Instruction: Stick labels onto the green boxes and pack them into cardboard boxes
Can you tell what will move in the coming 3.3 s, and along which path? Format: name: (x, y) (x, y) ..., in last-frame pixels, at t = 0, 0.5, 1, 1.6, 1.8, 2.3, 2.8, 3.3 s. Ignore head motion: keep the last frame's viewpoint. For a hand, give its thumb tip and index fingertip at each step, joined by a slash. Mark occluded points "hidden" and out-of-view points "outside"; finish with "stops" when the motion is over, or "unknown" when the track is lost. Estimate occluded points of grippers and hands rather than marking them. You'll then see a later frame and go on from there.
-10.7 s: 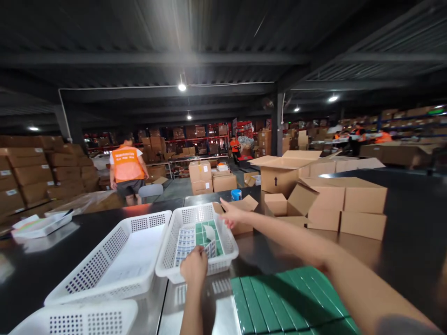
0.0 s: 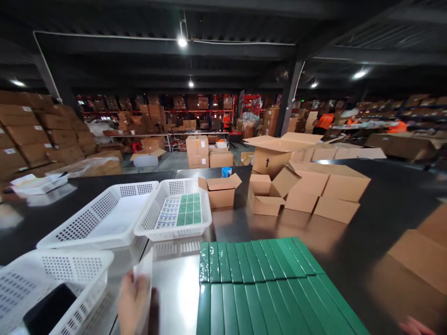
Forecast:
white sheet of QR labels: (143, 288) (187, 324) outside outside outside outside outside outside
left hand: (150, 269)/(144, 268) (185, 249)/(184, 232) (158, 290)/(151, 262) outside outside/(134, 305) (173, 302)/(163, 298) (167, 307)/(159, 302) (166, 302)/(158, 310)

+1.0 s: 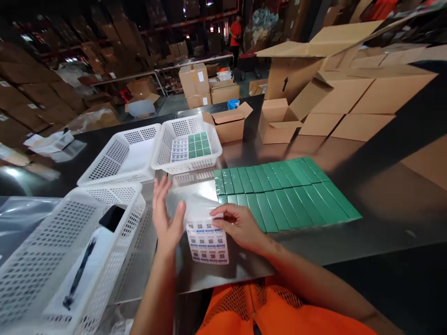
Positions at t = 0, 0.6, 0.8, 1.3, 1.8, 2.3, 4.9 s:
white sheet of QR labels: (205, 233) (182, 254) (179, 250) (201, 237) (197, 229) (200, 226) (201, 222)
left hand: (185, 198)/(173, 181) (176, 272)/(181, 257) (169, 229)/(168, 207) (200, 205)/(192, 205) (196, 208)/(189, 207) (195, 205)/(190, 211) (194, 203)/(192, 208)
right hand: (214, 221)/(211, 216) (201, 254)/(196, 219) (198, 233)/(197, 223) (208, 202)/(216, 195) (205, 203)/(211, 206) (210, 204)/(220, 216) (207, 209)/(213, 204)

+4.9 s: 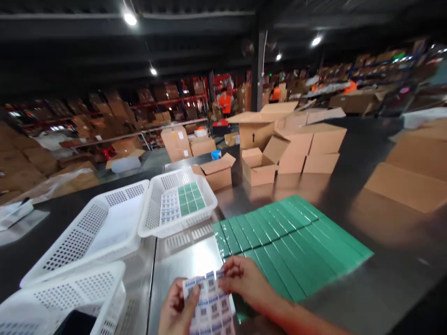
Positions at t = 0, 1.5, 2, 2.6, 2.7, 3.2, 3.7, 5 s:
white sheet of QR labels: (210, 309) (203, 334) outside outside outside (212, 310) (215, 300) outside
small QR label: hidden (200, 270) (210, 271) (236, 263) (236, 264) hidden hidden hidden
small QR label: hidden (195, 278) (202, 280) (203, 280) (202, 279) (206, 284) hidden (253, 263)
small QR label: hidden (182, 276) (191, 276) (191, 277) (191, 276) (197, 279) hidden (202, 277)
left hand: (197, 279)/(193, 287) (192, 273)/(186, 281) (200, 275)/(192, 283) (201, 276)/(192, 283) (201, 276)/(192, 283) (206, 279)/(202, 283) (204, 272)/(200, 284) (204, 270)/(203, 283)
right hand: (215, 284)/(219, 274) (225, 272)/(226, 256) (217, 264)/(219, 267) (238, 262)/(241, 242) (241, 264)/(241, 244) (202, 297)/(202, 275) (221, 297)/(225, 290) (213, 280)/(210, 263)

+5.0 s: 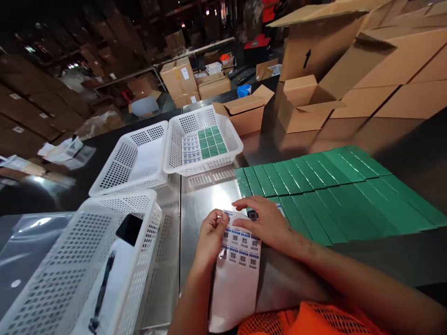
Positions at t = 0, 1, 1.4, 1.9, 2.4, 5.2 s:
white sheet of QR labels: (236, 268) (245, 261) (245, 275) (244, 270) (240, 251) (228, 217)
smartphone: (129, 229) (129, 229) (129, 229) (129, 229) (129, 229) (79, 229)
small QR label: (228, 217) (278, 212) (301, 209) (292, 211) (297, 212) (297, 212)
left hand: (231, 212)/(228, 221) (232, 216)/(226, 224) (233, 218)/(227, 222) (234, 215)/(227, 221) (225, 214)/(223, 223) (218, 201)/(211, 211)
right hand: (238, 220)/(236, 206) (265, 237)/(259, 245) (303, 207)/(298, 180) (297, 211)/(293, 191) (249, 252)/(241, 219) (113, 253)/(113, 226)

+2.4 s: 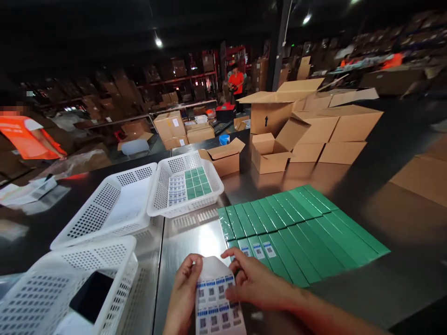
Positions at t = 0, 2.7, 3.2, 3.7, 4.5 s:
white sheet of QR labels: (218, 302) (208, 262) hidden hidden (218, 297)
smartphone: (92, 296) (22, 300) (191, 198) (195, 197) (197, 193)
left hand: (203, 257)/(201, 269) (197, 244)/(191, 256) unknown
right hand: (228, 302)/(220, 263) (70, 322)/(76, 284) (194, 217)/(193, 194) (199, 223)/(197, 199) (207, 218)/(200, 194)

